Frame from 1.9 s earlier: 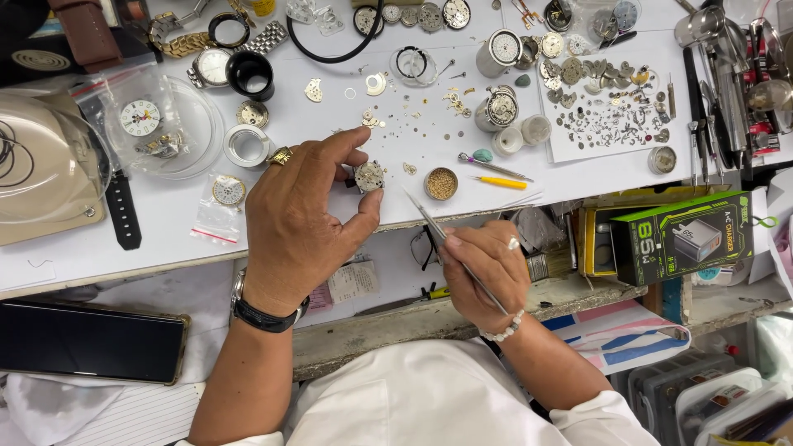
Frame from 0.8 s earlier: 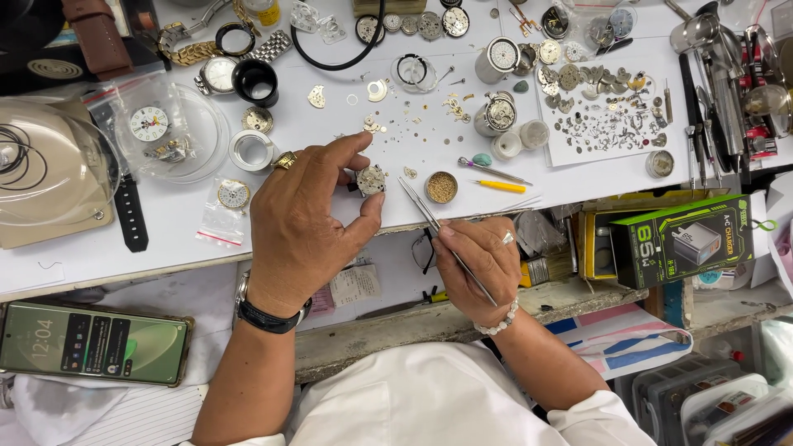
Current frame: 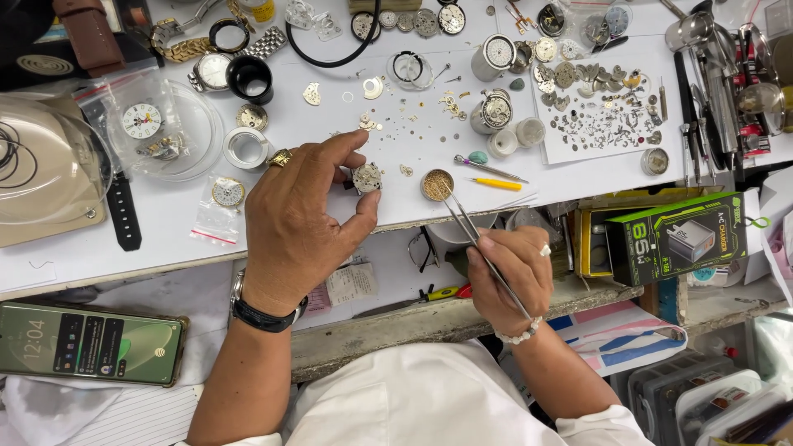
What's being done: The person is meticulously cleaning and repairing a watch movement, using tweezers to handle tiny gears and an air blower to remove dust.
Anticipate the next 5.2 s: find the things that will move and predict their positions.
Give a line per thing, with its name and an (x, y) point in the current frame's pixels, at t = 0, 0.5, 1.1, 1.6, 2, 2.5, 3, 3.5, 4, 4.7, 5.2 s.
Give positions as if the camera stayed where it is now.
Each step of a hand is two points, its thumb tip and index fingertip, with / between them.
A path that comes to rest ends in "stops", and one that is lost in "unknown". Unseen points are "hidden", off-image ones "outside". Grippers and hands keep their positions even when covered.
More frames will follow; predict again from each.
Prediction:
steel tweezers: (486, 256) (682, 256) (552, 238) (459, 225) (447, 233) (459, 226) (460, 197) (461, 188) (464, 250) (467, 341) (324, 308)
small round tin of brass-colored bits: (437, 186) (437, 186) (437, 186) hidden hidden hidden (440, 197) (441, 197) (583, 178) (601, 176) (601, 176)
round metal tin lid: (655, 161) (655, 161) (539, 181) (434, 188) (442, 189) (440, 188) (443, 193) (442, 192) (585, 175) (609, 173) (609, 173)
left hand: (365, 192)/(360, 141) (385, 194)/(367, 141) (376, 197)/(366, 140) (365, 194)/(359, 138) (367, 189)/(363, 140) (363, 191)/(360, 138) (363, 193)/(360, 142) (363, 192)/(360, 141) (359, 186)/(358, 136) (455, 331)/(457, 308) (351, 312)/(364, 282)
right hand: (476, 252)/(483, 250) (720, 270)/(704, 255) (537, 185)/(560, 182) (430, 203)/(440, 192) (430, 206)/(444, 199) (439, 207)/(448, 202) (434, 211)/(439, 174) (432, 218)/(437, 174) (565, 194)/(591, 161) (449, 355)/(449, 316) (475, 294)/(480, 252)

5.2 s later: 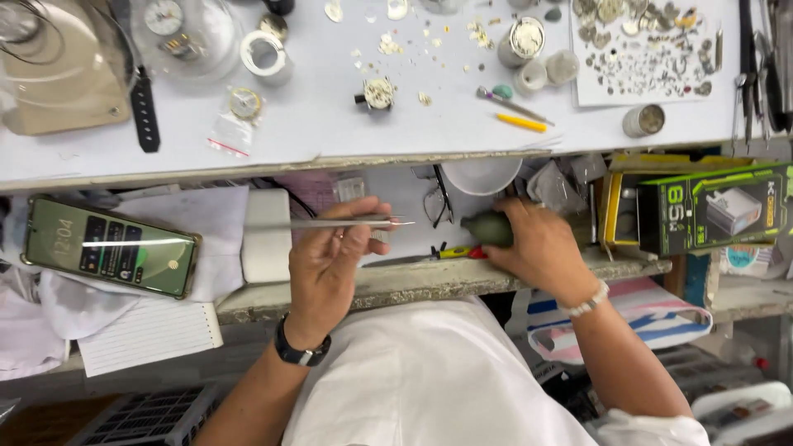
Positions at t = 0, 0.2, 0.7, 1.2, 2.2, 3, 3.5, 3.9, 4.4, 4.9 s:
steel tweezers: (332, 223) (356, 253) (388, 171) (387, 165) (378, 183) (379, 183) (376, 184) (377, 186) (378, 186) (373, 204)
green rubber air blower: (491, 228) (531, 255) (475, 229) (471, 226) (439, 60) (432, 44) (431, 50) (434, 53) (435, 48) (487, 255)
left hand: (358, 228)/(375, 204) (378, 229)/(382, 208) (403, 150)/(413, 142) (399, 154)/(413, 144) (389, 164)/(394, 168) (391, 163)/(395, 169) (390, 164)/(394, 168) (390, 166)/(394, 170) (390, 167)/(394, 170) (394, 181)/(392, 182)
right hand: (488, 249)/(498, 206) (514, 280)/(511, 229) (456, 250)/(458, 210) (458, 247)/(457, 208) outside/(449, 23) outside/(440, 4) outside/(437, 17) outside/(440, 13) outside/(444, 8) (456, 276)/(463, 246)

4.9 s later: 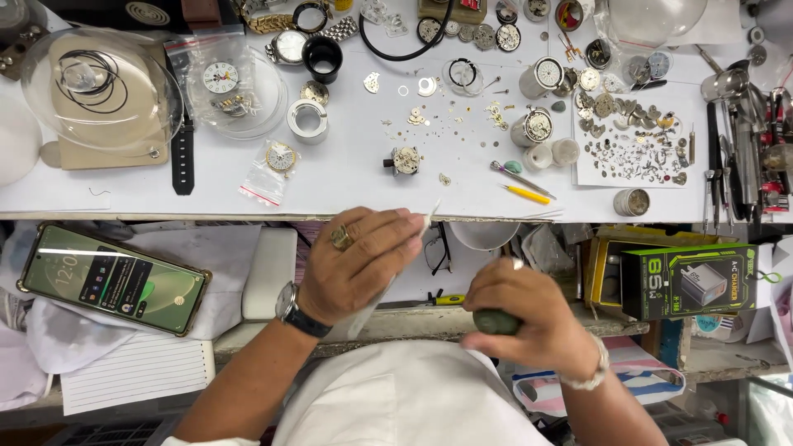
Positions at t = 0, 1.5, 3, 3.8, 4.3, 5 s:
steel tweezers: (396, 266) (540, 331) (493, 261) (489, 251) (526, 252) (514, 244)
watch movement on holder: (405, 160) (405, 160) (422, 160) stops
tiny metal watch plate: (444, 178) (444, 178) (444, 178) (449, 184) (458, 186) (452, 167)
left hand: (416, 245)/(417, 249) (463, 334)/(447, 355) (414, 175)/(421, 120) stops
right hand: (468, 338)/(473, 308) (513, 339)/(502, 327) (477, 239)/(478, 240) (474, 234)/(474, 236) (500, 231)/(513, 234) (498, 229)/(504, 225)

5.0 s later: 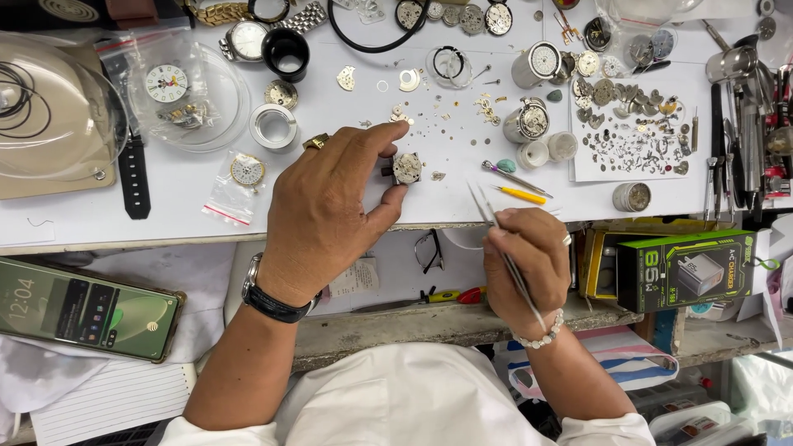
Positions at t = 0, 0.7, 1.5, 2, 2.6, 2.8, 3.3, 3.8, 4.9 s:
steel tweezers: (508, 256) (486, 249) (585, 235) (492, 250) (509, 255) (496, 260) (490, 253) (506, 248) (525, 253)
tiny metal watch plate: (439, 176) (439, 176) (440, 177) (441, 178) (448, 178) (448, 178) (448, 180) (461, 180) (475, 181)
right hand: (491, 239)/(497, 236) (472, 230)/(472, 232) (575, 234)/(581, 225) (485, 239)/(483, 245) (496, 238)/(496, 242) (479, 242)/(486, 242) (478, 232)/(478, 234) (493, 239)/(498, 240) (507, 243)/(522, 242)

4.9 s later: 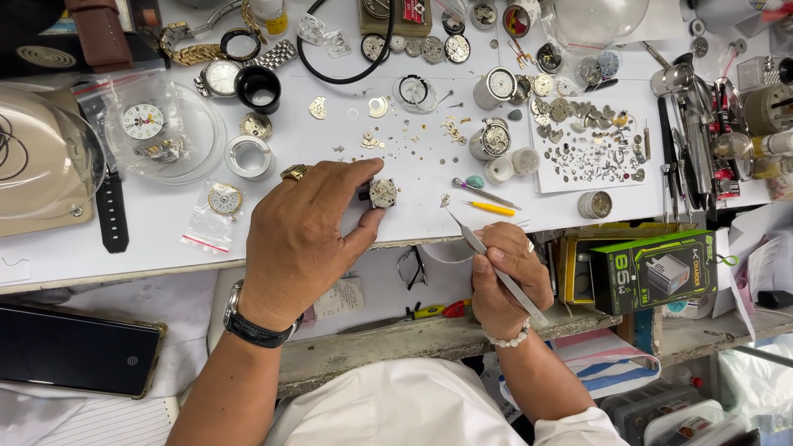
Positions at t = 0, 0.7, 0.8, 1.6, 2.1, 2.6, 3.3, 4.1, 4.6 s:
steel tweezers: (497, 266) (488, 267) (487, 266) (482, 263) (486, 263) (485, 263) (482, 262) (454, 271) (450, 271)
left hand: (374, 202)/(372, 168) (374, 202)/(372, 167) (374, 202)/(372, 167) (371, 199)/(371, 166) (374, 201)/(375, 168) (377, 203)/(375, 168) (375, 208)/(374, 170) (389, 212)/(369, 171) (391, 216)/(371, 174)
right hand: (479, 257)/(494, 255) (472, 260)/(486, 259) (471, 260)/(484, 260) (468, 260)/(481, 260) (471, 258)/(484, 260) (468, 256)/(482, 258) (466, 253)/(478, 259) (445, 262)/(437, 263) (443, 262)/(433, 265)

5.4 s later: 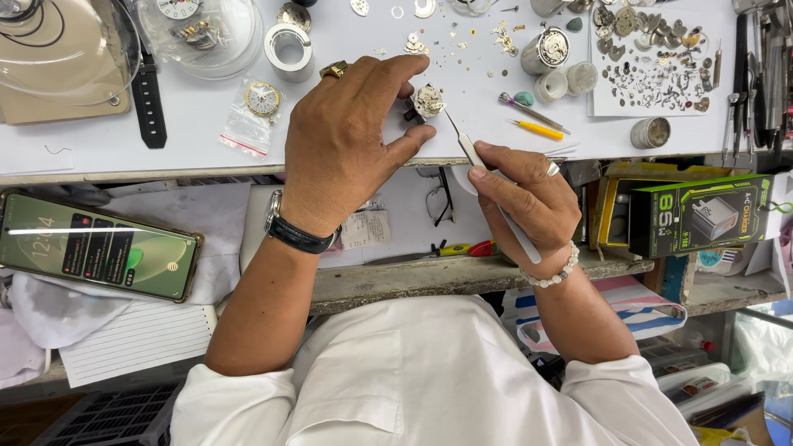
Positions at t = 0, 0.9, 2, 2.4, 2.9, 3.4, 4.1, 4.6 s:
left hand: (432, 127)/(419, 67) (432, 126)/(422, 69) (428, 127)/(420, 69) (429, 125)/(422, 63) (422, 122)/(423, 55) (418, 118)/(423, 50) (424, 123)/(422, 51) (426, 122)/(422, 49)

